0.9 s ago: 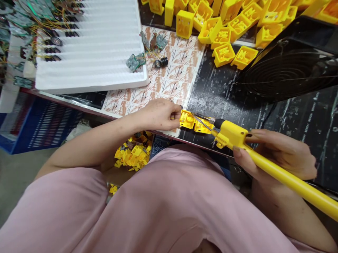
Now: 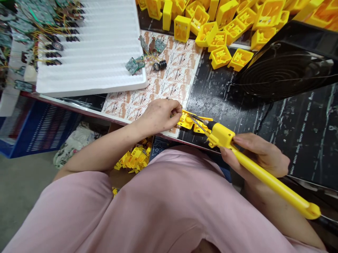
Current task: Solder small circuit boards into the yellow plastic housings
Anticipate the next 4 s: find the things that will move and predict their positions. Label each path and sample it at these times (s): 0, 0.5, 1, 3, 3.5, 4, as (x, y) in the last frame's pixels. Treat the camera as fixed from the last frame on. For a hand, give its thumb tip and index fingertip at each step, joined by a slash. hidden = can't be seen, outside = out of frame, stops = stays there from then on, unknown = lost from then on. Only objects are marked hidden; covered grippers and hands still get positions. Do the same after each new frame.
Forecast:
yellow soldering gun: (222, 136) (216, 138) hidden hidden (232, 145) (221, 145)
left hand: (178, 114)/(179, 114) (179, 113)/(178, 113) (179, 114)/(179, 115) (176, 116)/(176, 118) (180, 120)/(180, 124) (182, 120)/(179, 123)
right hand: (220, 146)/(231, 141) (215, 147)/(228, 151) unknown

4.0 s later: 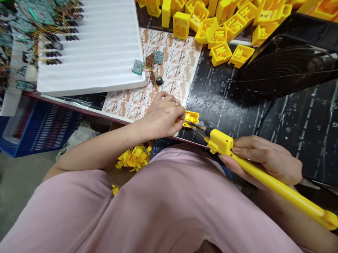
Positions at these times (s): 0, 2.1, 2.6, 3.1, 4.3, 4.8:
yellow soldering gun: (221, 143) (232, 132) hidden hidden (208, 77) (252, 111)
yellow plastic housing: (220, 53) (220, 53) (223, 50) (192, 105) stops
small wired circuit board: (138, 67) (138, 67) (138, 67) (138, 67) (162, 95) hidden
left hand: (181, 118)/(178, 121) (182, 111)/(179, 115) (206, 66)/(209, 65) (178, 88)/(179, 91) (166, 84)/(181, 76) (179, 102)/(181, 104)
right hand: (218, 153)/(233, 156) (232, 145)/(243, 143) unknown

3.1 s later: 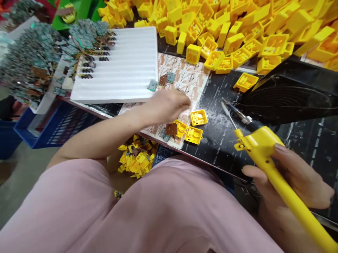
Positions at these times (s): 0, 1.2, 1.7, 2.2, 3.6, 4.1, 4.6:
yellow soldering gun: hidden (214, 100) (252, 137) (231, 148) (237, 144) (239, 144) (241, 142)
small wired circuit board: (153, 86) (172, 111) hidden hidden hidden (179, 117) hidden
left hand: (186, 106)/(186, 108) (176, 102)/(189, 96) (186, 117)/(187, 119) (188, 120)/(186, 122) (193, 116)/(192, 115) (179, 113)/(183, 114) (190, 114)/(191, 117)

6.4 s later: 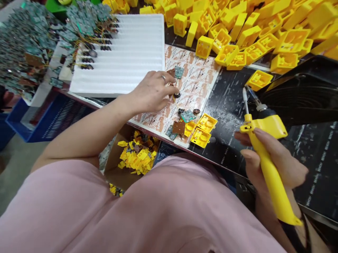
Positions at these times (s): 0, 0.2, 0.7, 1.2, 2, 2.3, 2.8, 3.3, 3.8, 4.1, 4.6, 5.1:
yellow soldering gun: hidden (245, 116) (225, 118) (226, 102) outside (327, 149) (288, 139) (264, 133) (248, 128) (255, 125) (231, 124) (283, 124)
yellow plastic housing: (189, 129) (189, 129) (200, 129) (202, 127) hidden hidden hidden hidden hidden hidden hidden hidden
yellow plastic housing: (201, 138) (201, 138) (206, 140) (204, 141) (213, 144) hidden hidden hidden hidden hidden hidden hidden
yellow plastic housing: (207, 123) (207, 123) (211, 128) (215, 128) (220, 130) hidden hidden hidden hidden hidden hidden hidden
yellow plastic housing: (204, 47) (204, 47) (204, 47) (204, 47) (204, 47) (204, 47) (204, 47) (204, 47) (204, 47) (204, 47) (204, 47) (193, 87)
yellow plastic housing: (227, 55) (227, 55) (227, 55) (227, 55) (227, 55) (227, 55) (213, 91) (200, 126) (202, 127) (205, 126) (202, 140) (202, 140)
yellow plastic housing: (237, 61) (237, 61) (237, 61) (237, 61) (237, 61) (237, 61) (236, 69) (218, 130) (223, 141) (227, 139) (219, 143) (222, 147)
yellow plastic housing: (221, 41) (221, 41) (221, 41) (221, 41) (221, 41) (221, 41) (210, 76) (200, 109) (198, 109) (197, 108) (199, 108) (209, 120)
small wired circuit board: (176, 129) (176, 129) (186, 132) (186, 133) hidden hidden hidden hidden hidden hidden hidden hidden
small wired circuit board: (187, 116) (187, 116) (195, 116) (197, 116) hidden hidden hidden hidden hidden hidden hidden hidden
left hand: (170, 98)/(176, 98) (175, 99)/(174, 102) (179, 90)/(178, 96) (185, 115)/(185, 108) (210, 152)/(228, 138) unknown

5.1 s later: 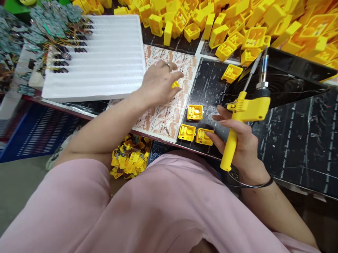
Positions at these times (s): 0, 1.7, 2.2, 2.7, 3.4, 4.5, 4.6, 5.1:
yellow soldering gun: (249, 109) (220, 97) (229, 117) (233, 156) (213, 157) (231, 139) (231, 140) (228, 136)
yellow plastic housing: (175, 84) (204, 119) stops
small wired circuit board: hidden hidden hidden hidden hidden (169, 131) (169, 131) (171, 124)
right hand: (205, 138)/(216, 123) (196, 125)/(197, 109) (207, 139)/(208, 131) (234, 166)/(247, 149) (215, 166)/(224, 169) (228, 151)/(240, 137) (228, 148)/(243, 136) (227, 146)/(239, 135)

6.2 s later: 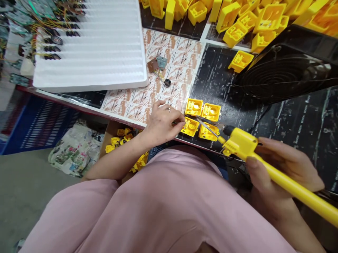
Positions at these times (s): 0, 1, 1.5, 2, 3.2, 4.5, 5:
yellow soldering gun: (241, 144) (226, 146) (240, 136) (255, 125) (245, 134) (221, 129) (244, 124)
small wired circuit board: (158, 63) (158, 63) (158, 63) (172, 55) (173, 69) stops
left hand: (182, 120)/(182, 124) (182, 119)/(180, 121) (168, 90)/(172, 86) (163, 41)/(165, 42) (183, 109)/(181, 112) stops
right hand: (240, 152)/(259, 136) (228, 157)/(236, 163) unknown

